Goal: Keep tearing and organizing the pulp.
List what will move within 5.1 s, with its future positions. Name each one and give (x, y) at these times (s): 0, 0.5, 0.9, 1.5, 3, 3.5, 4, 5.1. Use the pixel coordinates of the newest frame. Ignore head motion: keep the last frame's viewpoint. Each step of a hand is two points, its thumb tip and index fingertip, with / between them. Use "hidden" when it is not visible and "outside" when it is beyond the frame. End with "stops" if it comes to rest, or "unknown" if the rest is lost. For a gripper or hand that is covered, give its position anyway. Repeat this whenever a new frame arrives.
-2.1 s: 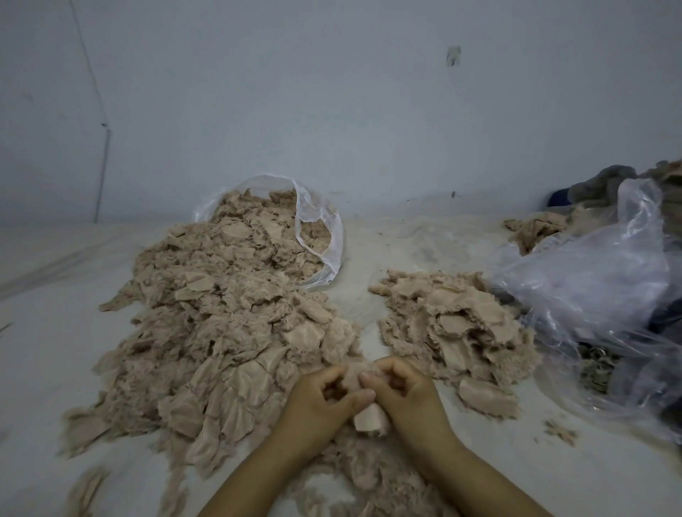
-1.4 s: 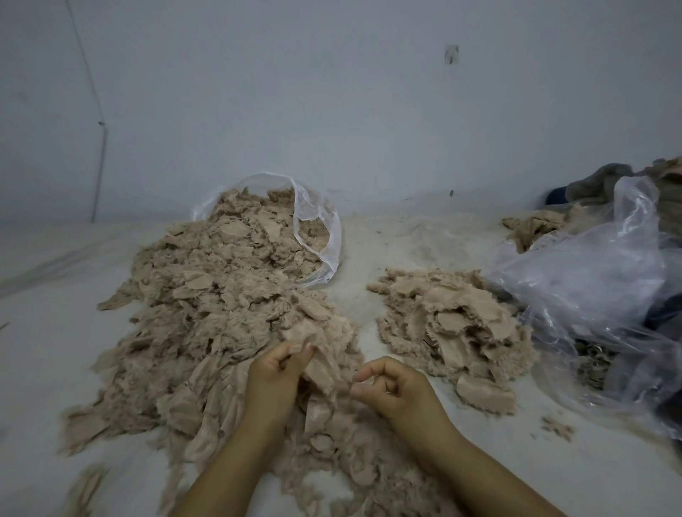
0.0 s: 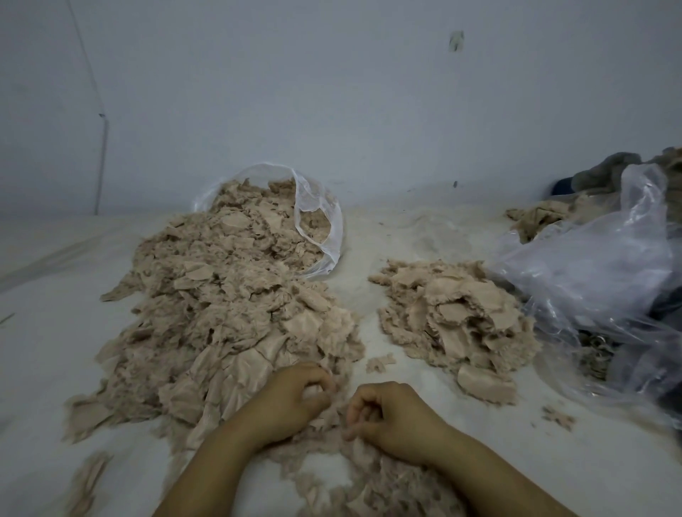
beige pulp scrap: (335, 410) (336, 386) (347, 393) (347, 385) (362, 363) (336, 364) (414, 333) hidden
left hand: (332, 395)/(339, 398) (318, 353)/(322, 363) (331, 364)/(336, 377) (326, 365)/(332, 382) (330, 351)/(334, 361) (307, 347)/(317, 359) (325, 353)/(333, 372) (353, 381)/(359, 378)
right hand: (335, 433)/(345, 425) (354, 376)/(359, 386) (364, 366)/(369, 378) (356, 371)/(366, 386) (384, 348)/(395, 358) (355, 379)/(372, 393) (409, 320)/(397, 335) (400, 355)/(396, 330)

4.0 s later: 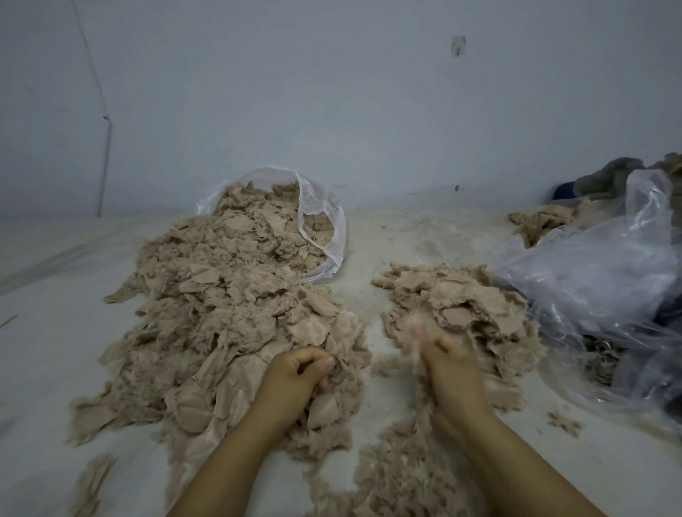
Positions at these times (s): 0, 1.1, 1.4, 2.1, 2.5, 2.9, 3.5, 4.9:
small heap of beige pulp pieces: (460, 319) (456, 313) (444, 295) (444, 307) stops
beige pulp scrap: hidden hidden hidden (341, 400) (353, 392) (364, 372) (379, 383) (449, 349)
left hand: (330, 356)/(338, 374) (357, 384)/(364, 381) (353, 376)/(359, 373) (332, 366)/(340, 347) (349, 377)/(355, 368) (373, 374)/(368, 375) (361, 356)/(357, 357) (342, 363)/(350, 360)
right hand: (415, 323)/(402, 338) (405, 359)/(400, 333) (414, 330)/(425, 342) (339, 400)/(357, 402) (350, 383)/(363, 387) (365, 378)/(367, 363) (366, 370)/(371, 374) (359, 372)/(376, 376)

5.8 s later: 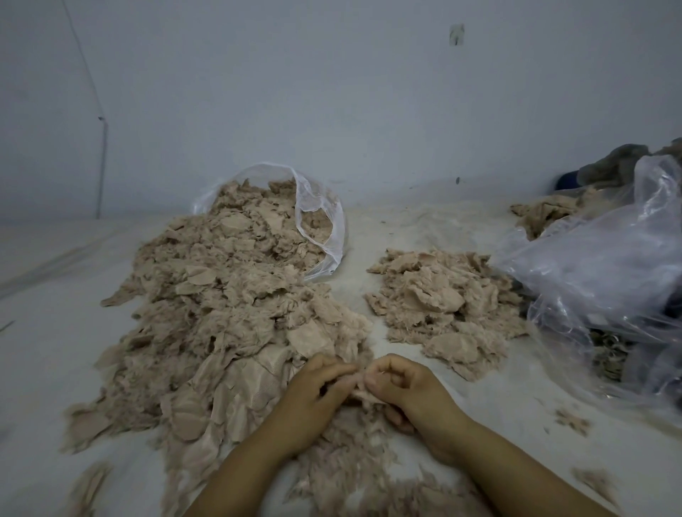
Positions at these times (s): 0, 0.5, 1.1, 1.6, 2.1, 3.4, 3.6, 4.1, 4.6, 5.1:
beige pulp scrap: (362, 391) (348, 386) (361, 389) (361, 388) (372, 371) (385, 362) (413, 341) (404, 340) hidden hidden
left hand: (355, 377)/(365, 372) (325, 355)/(335, 360) (344, 368)/(357, 380) (336, 376)/(355, 380) (365, 358)/(352, 345) (363, 369)/(364, 396) (346, 362)/(347, 386) (346, 369)/(355, 355) (347, 363)/(345, 387) (362, 366)/(367, 374)
right hand: (363, 378)/(366, 383) (359, 387)/(368, 395) (369, 369)/(386, 387) (371, 377)/(370, 371) (379, 357)/(377, 372) (403, 340)/(403, 348) (425, 329)/(426, 332) (363, 380)/(367, 385) (363, 372)/(372, 379) (374, 359)/(377, 367)

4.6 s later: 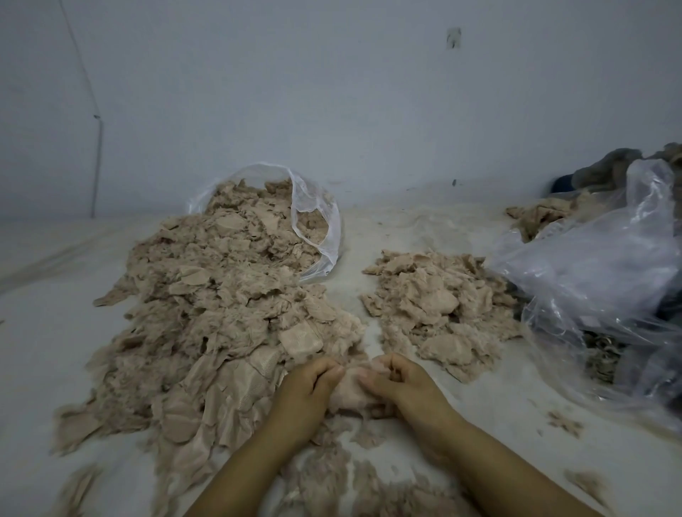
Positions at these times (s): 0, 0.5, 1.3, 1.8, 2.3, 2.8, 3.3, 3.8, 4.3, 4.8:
beige pulp scrap: (353, 390) (367, 380) (322, 363) (316, 354) (381, 340) (397, 313) stops
beige pulp scrap: hidden hidden hidden hidden hidden (327, 439) (360, 402) (367, 386) (358, 383) (357, 386)
left hand: (340, 364)/(338, 388) (356, 367)/(361, 376) (305, 343)/(309, 361) (298, 341)/(309, 354) (333, 358)/(350, 356) (318, 422)/(350, 422) (362, 395)/(362, 367) (357, 371)/(355, 388) (376, 394)/(372, 371) (384, 394)/(361, 352)
right hand: (357, 373)/(366, 380) (368, 361)/(371, 368) (380, 353)/(397, 378) (358, 403)/(369, 400) (390, 340)/(392, 343) (339, 475)/(323, 448) (371, 374)/(368, 372) (374, 369)/(370, 382) (367, 379)/(365, 391) (363, 372)/(367, 390)

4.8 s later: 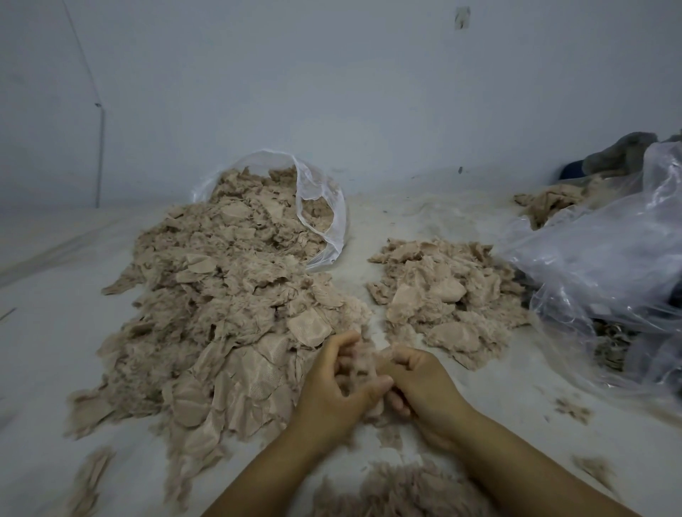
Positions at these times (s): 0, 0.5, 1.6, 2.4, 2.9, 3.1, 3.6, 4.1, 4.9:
beige pulp scrap: (364, 373) (368, 395) (356, 395) (437, 301) hidden hidden hidden hidden hidden
beige pulp scrap: hidden hidden hidden hidden (349, 388) (355, 382) (358, 385) (353, 380) (376, 385)
left hand: (392, 381)/(369, 340) (364, 359)/(369, 365) (345, 346)/(341, 368) (347, 348)/(345, 374) (337, 369)/(355, 355) (333, 370)/(342, 360) (335, 357)/(350, 358) (341, 351)/(338, 374) (360, 370)/(358, 383)
right hand: (370, 360)/(375, 377) (368, 353)/(373, 387) (358, 367)/(370, 376) (440, 305)/(446, 302) (357, 374)/(365, 385) (373, 356)/(381, 367) (365, 358)/(373, 348) (362, 362)/(366, 352) (367, 348)/(375, 363)

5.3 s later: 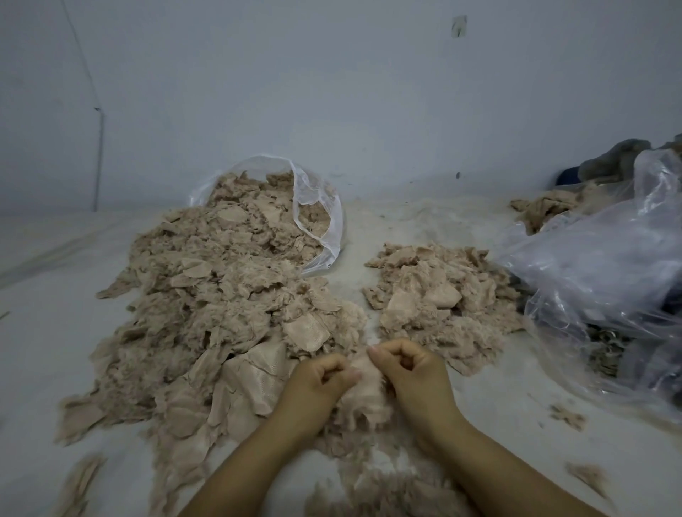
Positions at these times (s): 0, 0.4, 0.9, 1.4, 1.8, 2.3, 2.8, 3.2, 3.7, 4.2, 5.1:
beige pulp scrap: (364, 392) (360, 391) (380, 357) (375, 353) (441, 326) (476, 352) stops
beige pulp scrap: hidden hidden hidden hidden hidden (327, 424) (346, 383) (355, 396) (349, 393) (343, 404) (349, 380)
left hand: (362, 371)/(361, 385) (355, 357)/(366, 375) (346, 363)/(351, 369) (385, 395)/(382, 394) (358, 392)/(364, 401) (318, 411)/(319, 414) (313, 358)/(321, 343) (356, 394)/(354, 402) (364, 408)/(361, 403) (356, 421)/(337, 426) (327, 348)/(323, 377)
right hand: (366, 349)/(365, 359) (348, 365)/(358, 373) (381, 341)/(400, 357) (368, 344)/(367, 347) (437, 306)/(429, 322) (327, 422)/(341, 436) (344, 391)/(350, 385) (344, 382)/(352, 379) (342, 381)/(351, 383) (385, 346)/(393, 367) (349, 373)/(359, 380)

